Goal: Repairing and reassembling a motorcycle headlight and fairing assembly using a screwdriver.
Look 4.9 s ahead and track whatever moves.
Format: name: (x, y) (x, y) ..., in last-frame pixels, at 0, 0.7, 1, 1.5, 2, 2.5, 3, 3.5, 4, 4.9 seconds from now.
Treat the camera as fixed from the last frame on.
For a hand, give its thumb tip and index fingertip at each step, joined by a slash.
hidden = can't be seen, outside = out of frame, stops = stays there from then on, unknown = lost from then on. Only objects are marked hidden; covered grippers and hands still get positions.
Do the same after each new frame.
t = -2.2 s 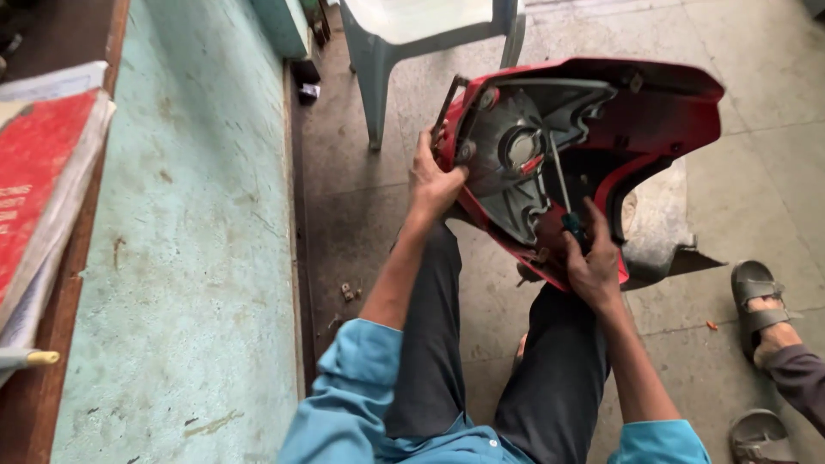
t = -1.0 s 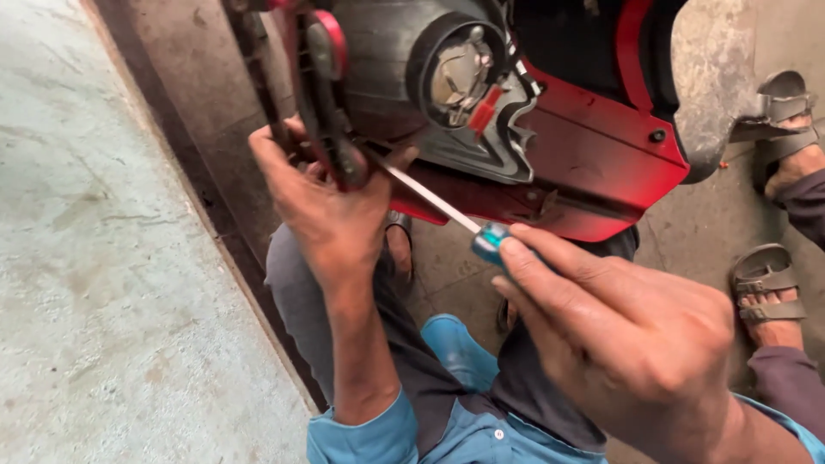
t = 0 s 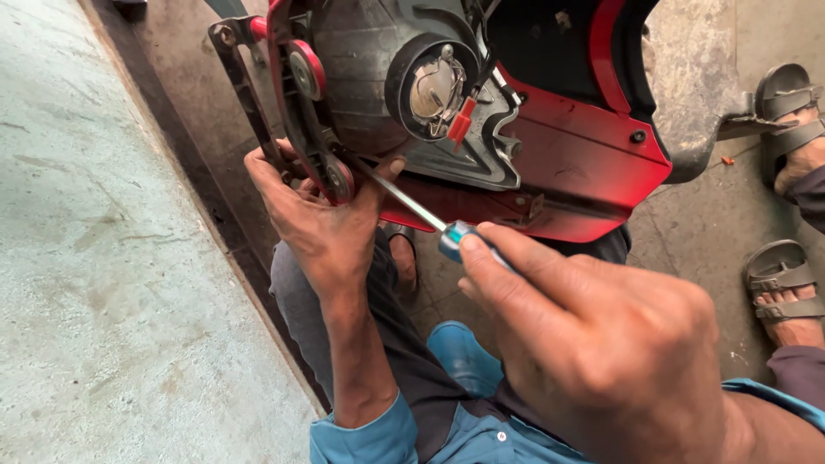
red motorcycle headlight fairing: (470, 84) (474, 85) (474, 87) (474, 90) (485, 92) (491, 75) (505, 82) (503, 79) (500, 77) (514, 75)
teal-handled screwdriver: (449, 233) (476, 206) (476, 208) (473, 208) (469, 212) (439, 240) (534, 211) (512, 154) (518, 150) (456, 181)
left hand: (399, 157)/(306, 152) (390, 162)/(309, 150) (386, 167)/(310, 151) (386, 167)/(310, 151) (358, 171)/(308, 163) (353, 175)/(304, 168) (341, 175)/(248, 144) (356, 157)/(189, 114) (364, 49)/outside (392, 75)/outside
right hand: (485, 288)/(473, 244) (509, 254)/(500, 187) (506, 255)/(502, 195) (505, 256)/(501, 195) (541, 270)/(478, 190) (470, 290)/(438, 229) (563, 246)/(539, 186) (508, 192)/(528, 141) (518, 189)/(544, 139) (479, 233)/(470, 180)

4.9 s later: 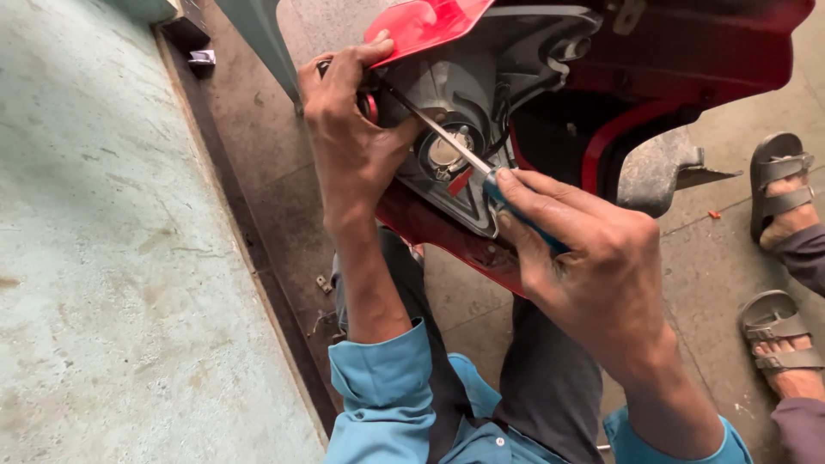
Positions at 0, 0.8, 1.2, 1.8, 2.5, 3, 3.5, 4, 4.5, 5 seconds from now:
red motorcycle headlight fairing: (535, 110) (528, 116) (534, 118) (535, 116) (532, 122) (543, 131) (547, 156) (569, 151) (595, 169) (616, 150)
teal-handled screwdriver: (491, 175) (482, 169) (478, 166) (474, 161) (453, 138) (511, 141) (771, 156) (711, 127) (803, 153) (805, 280)
left hand: (441, 106)/(388, 47) (426, 112)/(389, 48) (423, 111)/(393, 46) (420, 107)/(398, 48) (423, 98)/(397, 56) (431, 102)/(398, 56) (400, 97)/(387, 73) (393, 110)/(390, 85) (398, 131)/(399, 121) (453, 93)/(428, 62)
right hand: (506, 216)/(502, 173) (506, 214)/(493, 172) (505, 217)/(488, 164) (504, 206)/(481, 156) (493, 175)/(458, 127) (536, 168)/(519, 119) (711, 173)/(724, 176) (649, 148)/(674, 141) (701, 151)/(748, 145) (790, 232)/(796, 232)

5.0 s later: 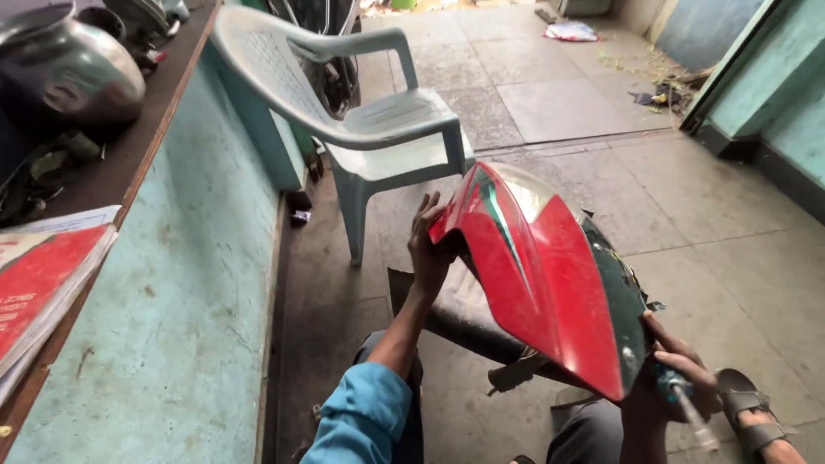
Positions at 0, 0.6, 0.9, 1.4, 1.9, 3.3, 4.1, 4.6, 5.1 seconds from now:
red motorcycle headlight fairing: (548, 277) (495, 277) (498, 274) (498, 262) (505, 238) (517, 258) (516, 256) (515, 260) (511, 263)
teal-handled screwdriver: (677, 391) (525, 362) (521, 377) (499, 381) (547, 456) (533, 401) (545, 392) (529, 386) (527, 397)
left hand: (456, 229)/(444, 209) (430, 251)/(432, 234) (402, 294)/(388, 265) (454, 347)/(416, 328) (488, 327)/(484, 319) (517, 322)/(522, 327) (516, 331)/(515, 334) (519, 341)/(512, 342) (515, 345)/(510, 345)
right hand: (659, 350)/(667, 354) (549, 334)/(557, 340) (537, 344)/(545, 350) (514, 364)/(519, 363) outside/(551, 460) (528, 420)/(543, 405) (538, 428)/(555, 389) (517, 404)/(538, 399) (515, 405)/(536, 399)

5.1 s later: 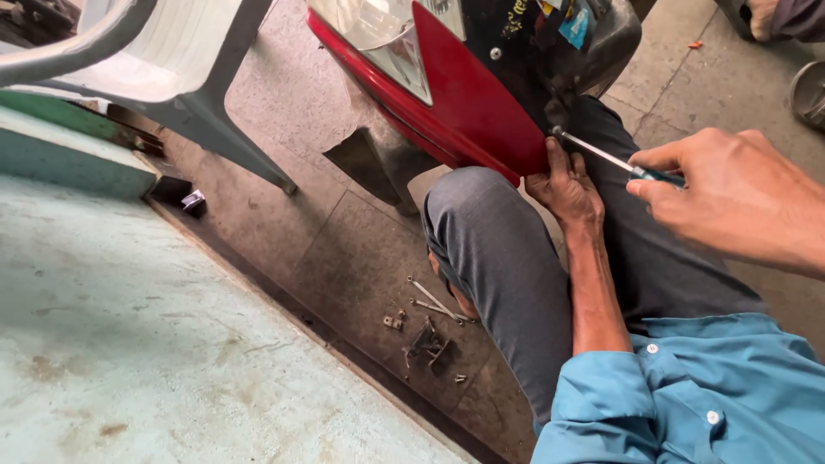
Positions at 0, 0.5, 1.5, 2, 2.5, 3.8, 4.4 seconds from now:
red motorcycle headlight fairing: (477, 58) (469, 51) outside outside (457, 9) (453, 43) (437, 53)
teal-handled screwdriver: (637, 171) (648, 166) outside outside outside (644, 31) (660, 110)
left hand: (555, 138)/(551, 143) (552, 137)/(551, 148) (582, 98)/(525, 114) outside outside (518, 35)/(513, 12) (552, 85)/(540, 79)
right hand: (638, 191)/(643, 164) (665, 211)/(658, 120) outside outside (591, 8)/outside (650, 56)/(667, 20) (683, 129)/(684, 101)

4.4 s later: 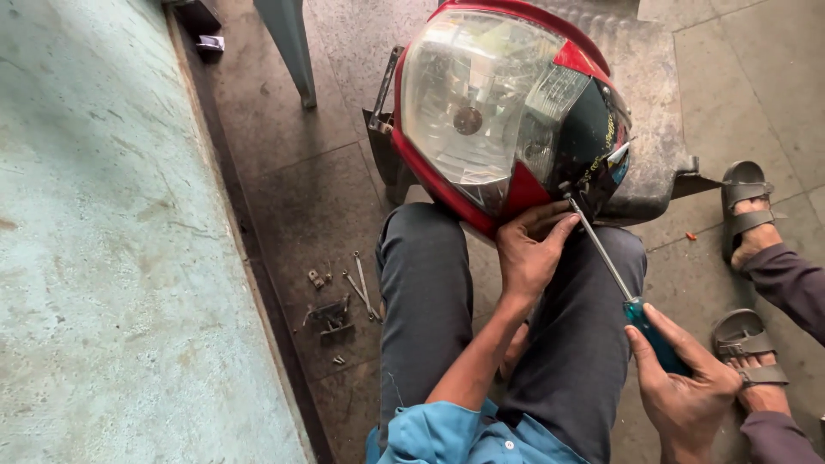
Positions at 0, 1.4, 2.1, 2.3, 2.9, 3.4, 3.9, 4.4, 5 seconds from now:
red motorcycle headlight fairing: (509, 116) (504, 124) (509, 130) (508, 127) (505, 121) (507, 125) (507, 134) (513, 121) (506, 137)
teal-handled screwdriver: (632, 303) (649, 272) (652, 276) (652, 275) (665, 284) (660, 286) (659, 289) (670, 312) (649, 323)
left hand: (573, 217)/(568, 204) (508, 224)/(482, 210) (510, 224)/(489, 211) (504, 221)/(490, 209) (500, 222)/(502, 217) (500, 220)/(493, 210) (498, 225)/(490, 212) (562, 240)/(505, 228) (582, 247)/(577, 231)
right hand: (636, 330)/(652, 310) (651, 304)/(648, 265) (661, 304)/(678, 278) (659, 303)/(676, 301) (660, 301)/(674, 305) (657, 301)/(672, 301) (658, 295)/(668, 284) (673, 331)/(669, 311) (651, 343)/(660, 314)

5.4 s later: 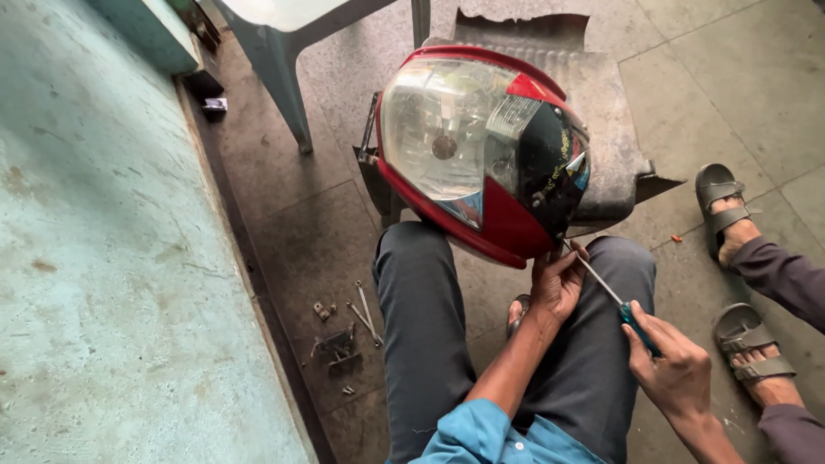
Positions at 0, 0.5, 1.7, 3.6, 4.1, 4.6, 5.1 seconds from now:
red motorcycle headlight fairing: (480, 152) (481, 147) (483, 151) (514, 194) (616, 125) (609, 134) (555, 136)
teal-handled screwdriver: (624, 307) (623, 308) (645, 293) (449, 51) outside (704, 43) (679, 117)
right hand: (630, 331)/(635, 303) (628, 329)/(635, 304) (641, 309)/(647, 280) (463, 73)/(469, 75) outside (702, 56)/(689, 72) (647, 113)/(634, 118)

